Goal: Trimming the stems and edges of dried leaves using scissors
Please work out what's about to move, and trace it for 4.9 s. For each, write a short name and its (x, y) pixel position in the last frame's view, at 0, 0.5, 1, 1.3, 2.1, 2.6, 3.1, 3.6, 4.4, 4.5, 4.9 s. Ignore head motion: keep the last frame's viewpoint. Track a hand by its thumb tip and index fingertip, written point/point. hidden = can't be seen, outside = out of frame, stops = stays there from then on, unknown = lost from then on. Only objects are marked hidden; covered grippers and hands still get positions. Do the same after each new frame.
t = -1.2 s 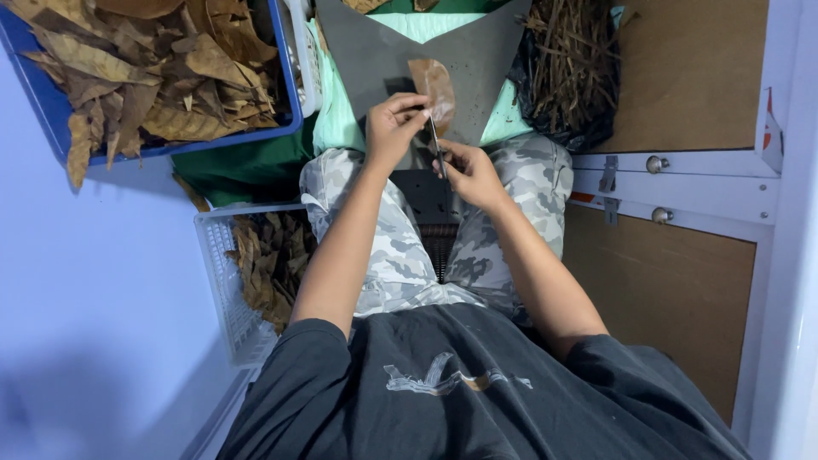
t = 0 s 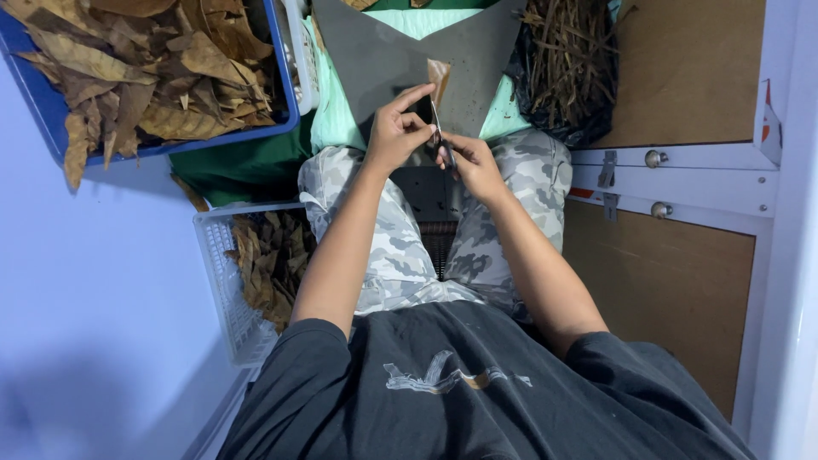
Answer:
dried brown leaf: (438, 89) (440, 91) (440, 92) (441, 94) (450, 103) stops
left hand: (431, 129)/(433, 88) (432, 128)/(433, 87) (432, 129)/(432, 87) (431, 135)/(431, 85) (440, 151)/(443, 92) (440, 150)/(441, 90) (438, 151)/(440, 87) (441, 151)/(443, 89) (435, 114)/(431, 110) stops
right hand: (441, 147)/(431, 139) (440, 148)/(433, 135) (439, 149)/(433, 138) (439, 154)/(428, 134) (443, 146)/(432, 137) (442, 148)/(430, 134) (440, 147)/(430, 137) (445, 146)/(433, 134) (439, 136)/(431, 129) stops

